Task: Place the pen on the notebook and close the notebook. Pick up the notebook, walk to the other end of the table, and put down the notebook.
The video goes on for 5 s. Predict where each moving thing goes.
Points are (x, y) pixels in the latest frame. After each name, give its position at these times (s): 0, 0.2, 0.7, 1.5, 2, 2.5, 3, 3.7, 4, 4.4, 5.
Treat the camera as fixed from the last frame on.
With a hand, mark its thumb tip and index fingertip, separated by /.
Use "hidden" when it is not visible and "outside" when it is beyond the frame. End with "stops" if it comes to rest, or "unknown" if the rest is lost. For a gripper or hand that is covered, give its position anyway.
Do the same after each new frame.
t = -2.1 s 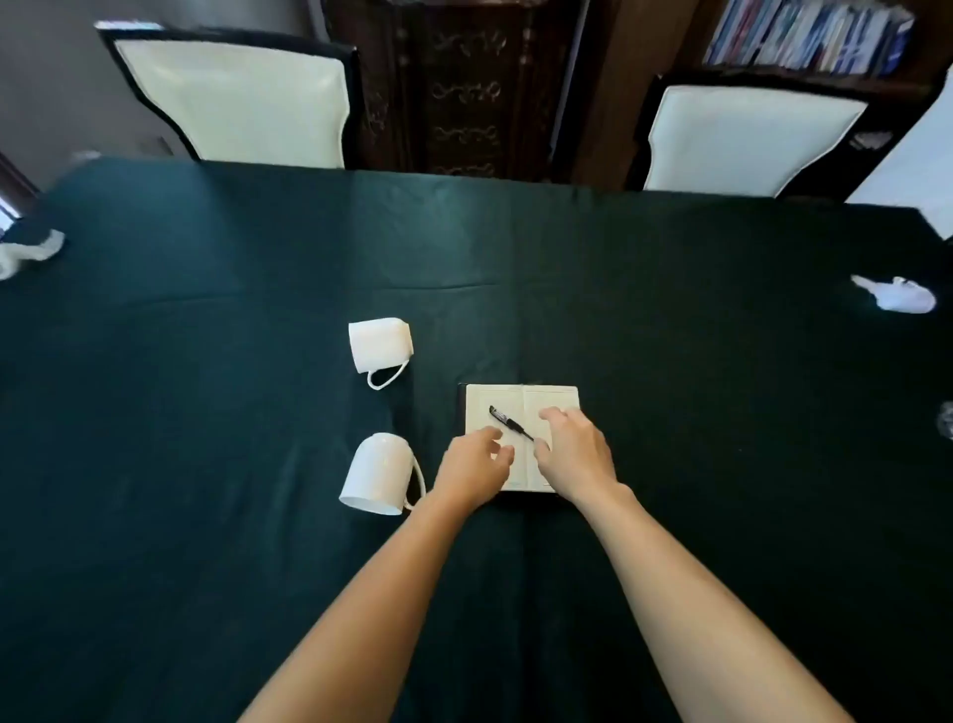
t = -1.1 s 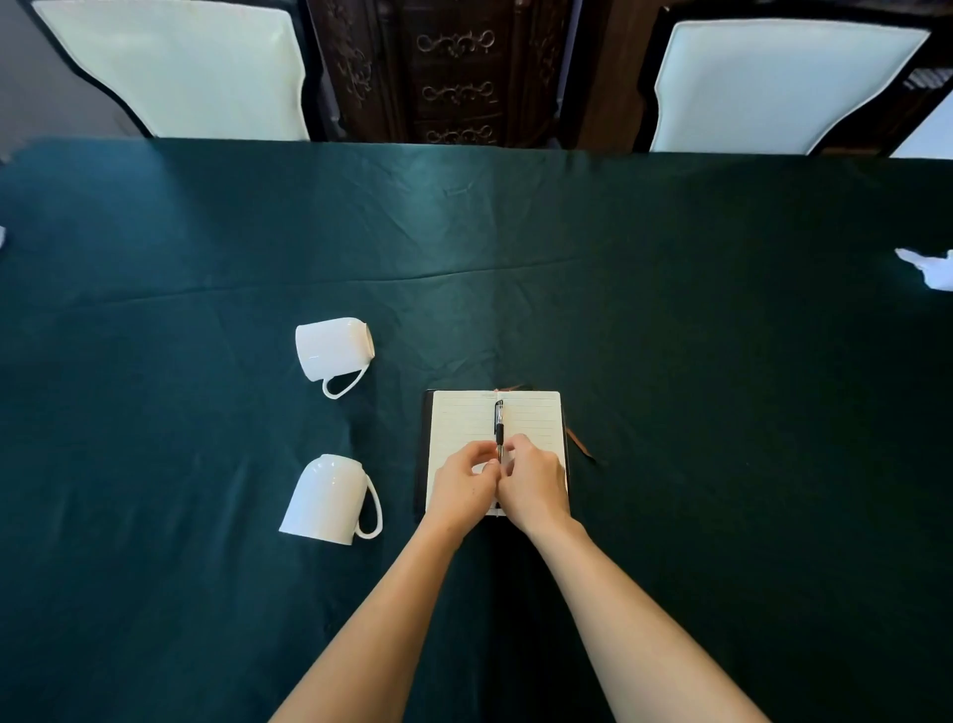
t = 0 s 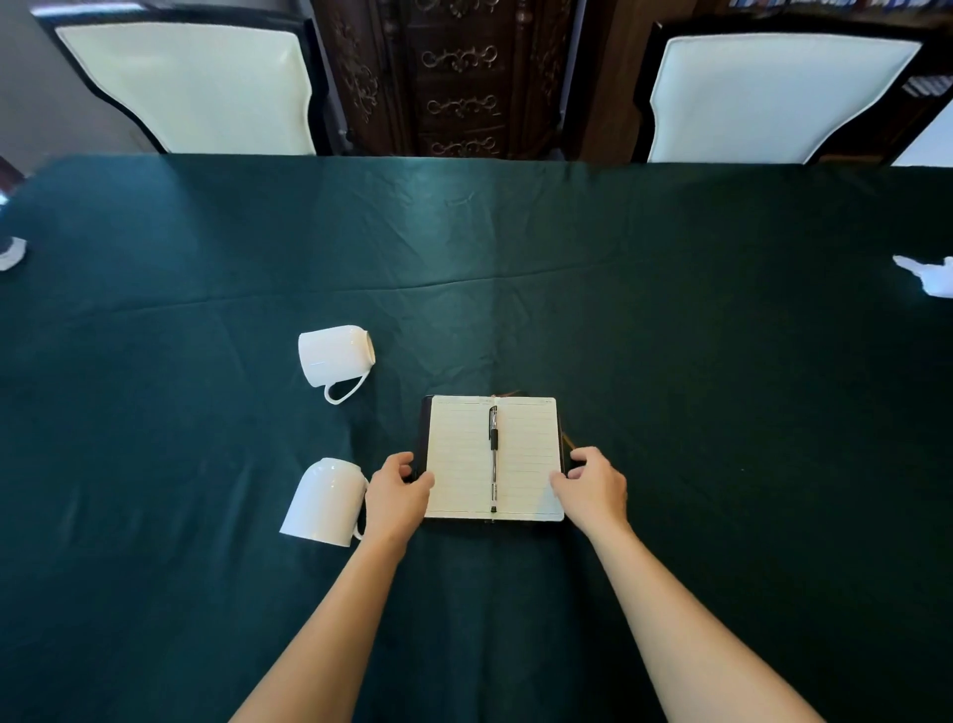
brown leather notebook: (493, 458) (494, 457) (528, 450) (516, 482) outside hidden hidden hidden hidden hidden hidden
left hand: (426, 473)/(408, 452) (426, 461)/(411, 448) (504, 465)/(519, 461) (488, 498)/(464, 457) outside/(459, 722) unknown
right hand: (556, 471)/(574, 455) (560, 469)/(574, 454) (562, 434)/(556, 474) (538, 503)/(534, 488) outside unknown

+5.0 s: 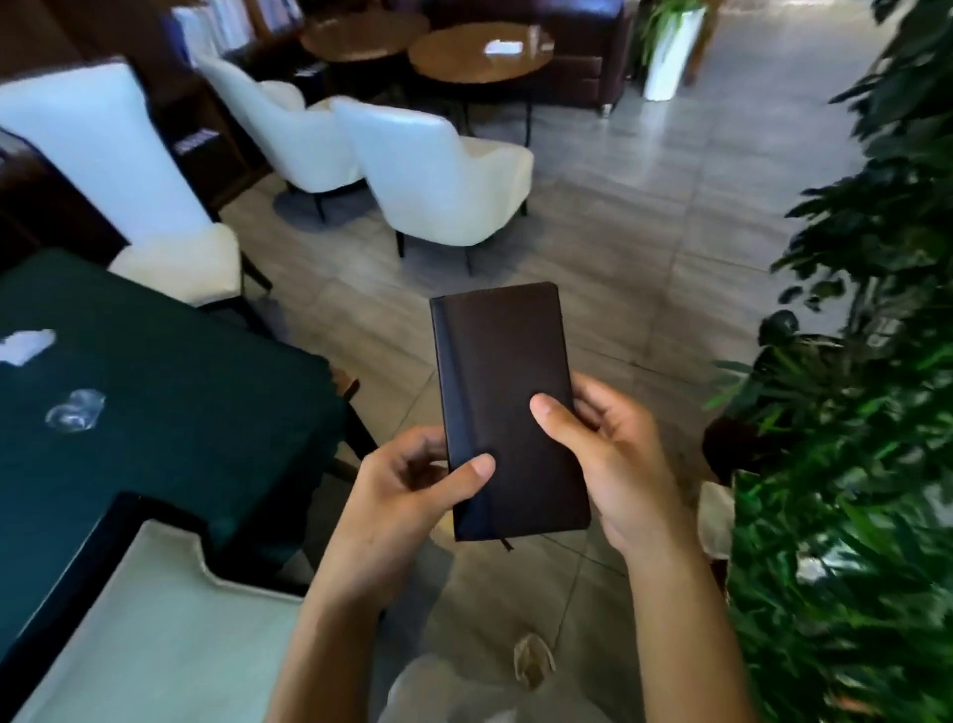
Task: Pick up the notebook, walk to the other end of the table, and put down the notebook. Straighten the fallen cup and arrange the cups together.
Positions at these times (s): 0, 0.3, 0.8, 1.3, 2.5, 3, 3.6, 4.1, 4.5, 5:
brown leather notebook: (508, 411) (399, 376) (238, 335) (211, 357) (236, 377) (248, 393) hidden hidden hidden hidden
left hand: (482, 459)/(482, 443) (391, 422)/(390, 419) (245, 366)/(252, 370) (224, 382)/(216, 391) (259, 407)/(229, 397) (63, 460)/(22, 482) unknown
right hand: (539, 401)/(531, 376) (428, 373)/(415, 358) (282, 345)/(268, 332) (241, 356)/(245, 352) (267, 392)/(251, 375) (153, 393)/(142, 365) outside unknown

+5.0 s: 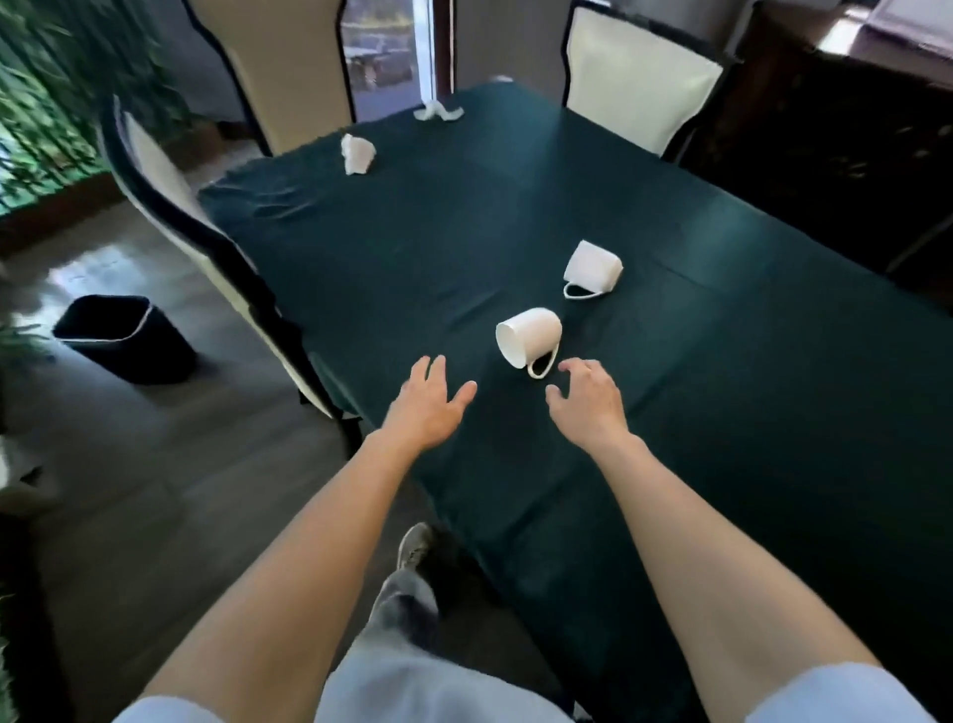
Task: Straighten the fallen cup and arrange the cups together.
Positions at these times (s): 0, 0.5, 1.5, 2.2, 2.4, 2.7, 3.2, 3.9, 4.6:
white mug: (529, 337) (528, 336) (502, 342) (444, 330) (429, 336) stops
white mug: (593, 268) (593, 268) (593, 268) (593, 268) (593, 268) (593, 268) (593, 268) (597, 253) (552, 238)
left hand: (471, 382)/(435, 358) (493, 313)/(482, 318) (479, 318)/(491, 313) (427, 309)/(434, 310) (412, 311)/(419, 316) (413, 305)/(418, 316) (489, 267)/(488, 279) (581, 234)/(582, 250) (531, 218)/(536, 217)
right hand: (552, 387)/(562, 371) (520, 366)/(542, 352) (483, 357)/(483, 362) (416, 348)/(418, 342) (397, 347)/(398, 350) (395, 338)/(391, 343) (527, 309)/(548, 318) (574, 256)/(622, 245) (541, 236)/(584, 248)

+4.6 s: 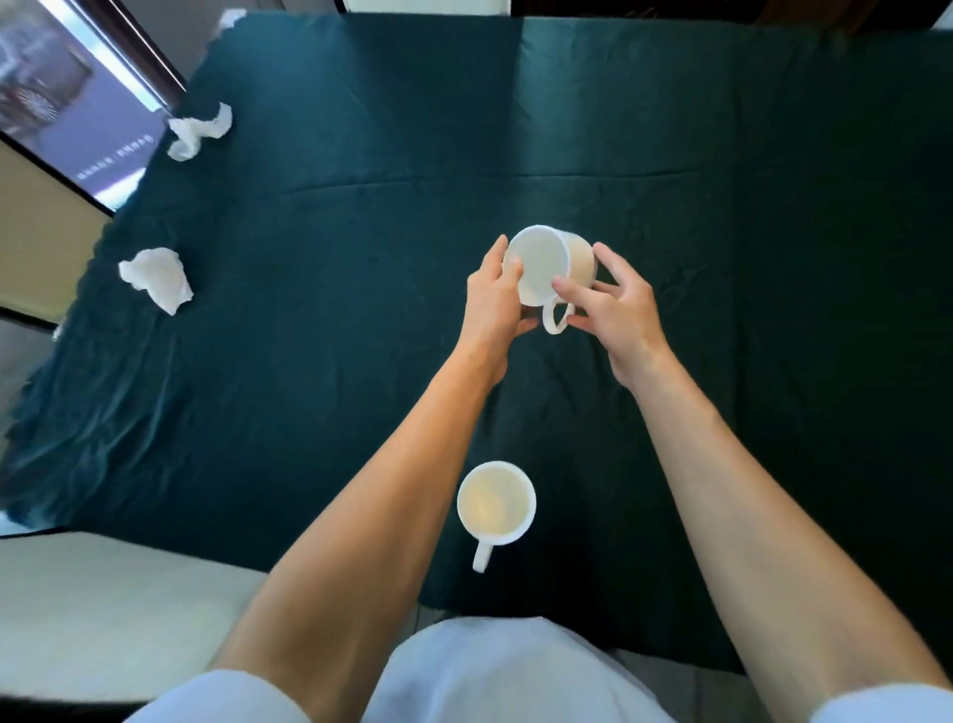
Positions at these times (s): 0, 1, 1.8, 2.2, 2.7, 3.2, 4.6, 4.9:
white mug: (496, 504) (496, 504) (496, 504) (496, 504) (499, 502) (494, 503) outside outside
white mug: (549, 267) (632, 505) (631, 513) (629, 511) (627, 506) (617, 504) hidden outside
left hand: (514, 265)/(501, 245) (609, 589)/(612, 496) (635, 576)/(617, 504) (527, 571)/(525, 554) (498, 547)/(520, 552) (496, 541)/(523, 558) outside outside
right hand: (551, 285)/(592, 251) (656, 536)/(650, 498) (652, 533)/(643, 503) (647, 549)/(655, 542) (616, 553)/(604, 551) (604, 542)/(585, 565) outside outside

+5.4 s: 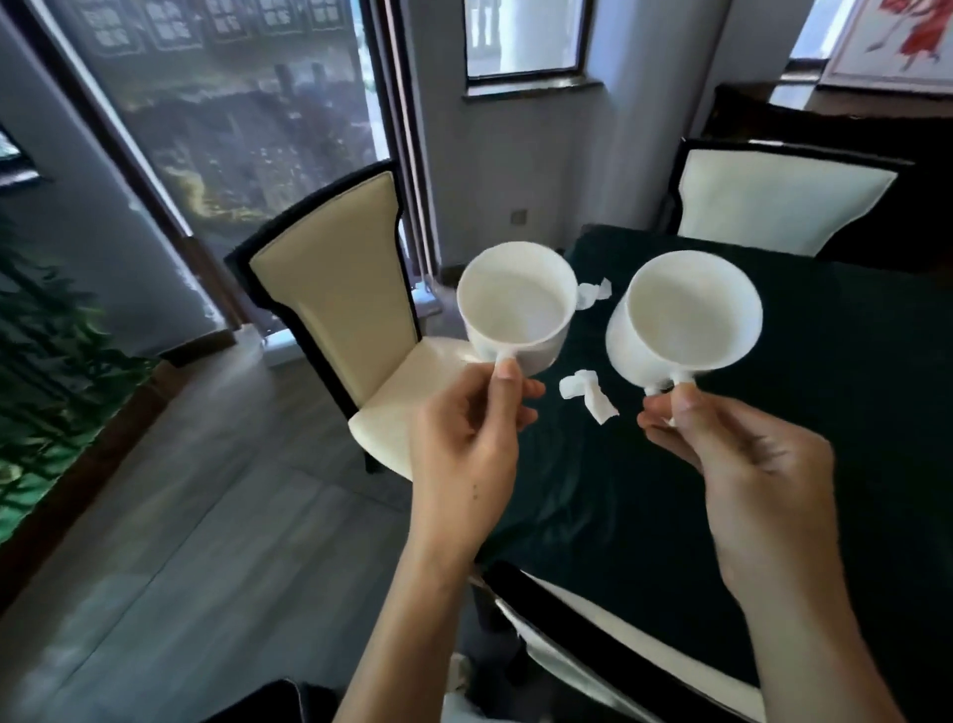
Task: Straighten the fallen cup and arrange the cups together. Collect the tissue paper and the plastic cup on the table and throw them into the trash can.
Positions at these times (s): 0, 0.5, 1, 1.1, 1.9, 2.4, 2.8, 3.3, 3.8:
white mug: (517, 306) (530, 347) (560, 416) (552, 427) (546, 453) stops
white mug: (685, 321) (649, 383) (631, 441) (617, 450) (613, 476) stops
left hand: (496, 363)/(531, 390) (511, 371)/(528, 403) (551, 422)/(563, 447) (547, 430)/(556, 455) (526, 456)/(527, 476) (561, 363)/(560, 381) (588, 372)/(588, 382) (597, 389)/(599, 379) (595, 366)/(605, 366)
right hand: (684, 391)/(658, 399) (649, 418)/(626, 434) (629, 453)/(615, 470) (616, 462)/(602, 479) (607, 508)/(604, 518) (646, 419)/(635, 425) (604, 423)/(604, 422) (606, 374)/(605, 368) (607, 357)/(602, 356)

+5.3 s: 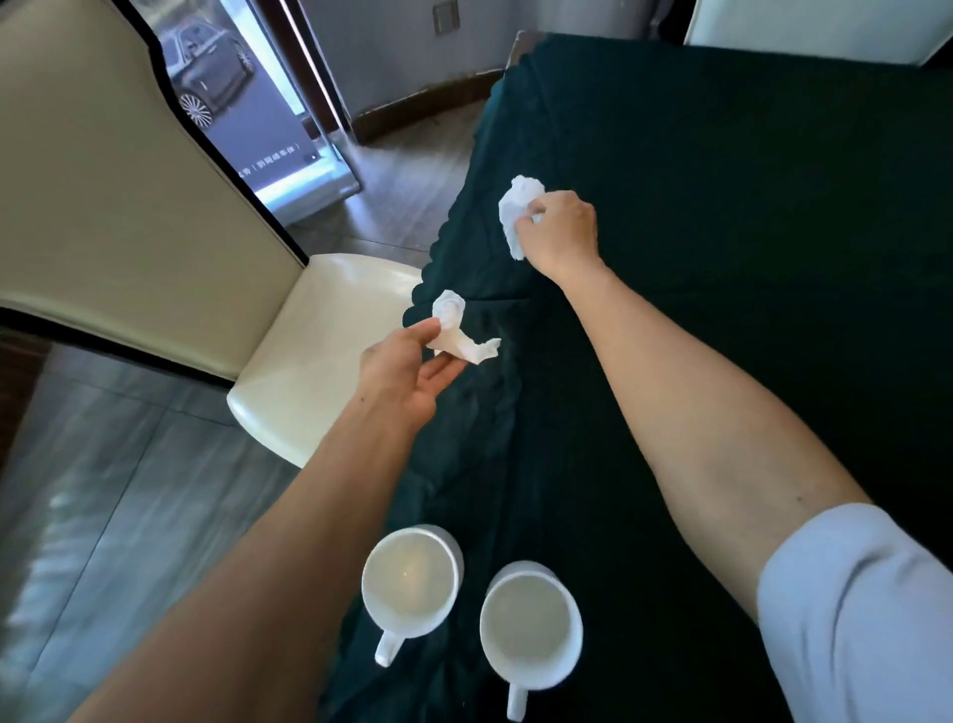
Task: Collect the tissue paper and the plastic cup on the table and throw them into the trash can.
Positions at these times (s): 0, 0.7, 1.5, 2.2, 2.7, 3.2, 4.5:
crumpled white tissue: (459, 331) (413, 471) hidden hidden hidden hidden hidden
crumpled white tissue: (520, 212) (454, 522) hidden hidden hidden hidden hidden
left hand: (445, 336)/(442, 331) (406, 499)/(411, 480) unknown
right hand: (534, 218)/(532, 238) (451, 538)/(450, 514) unknown

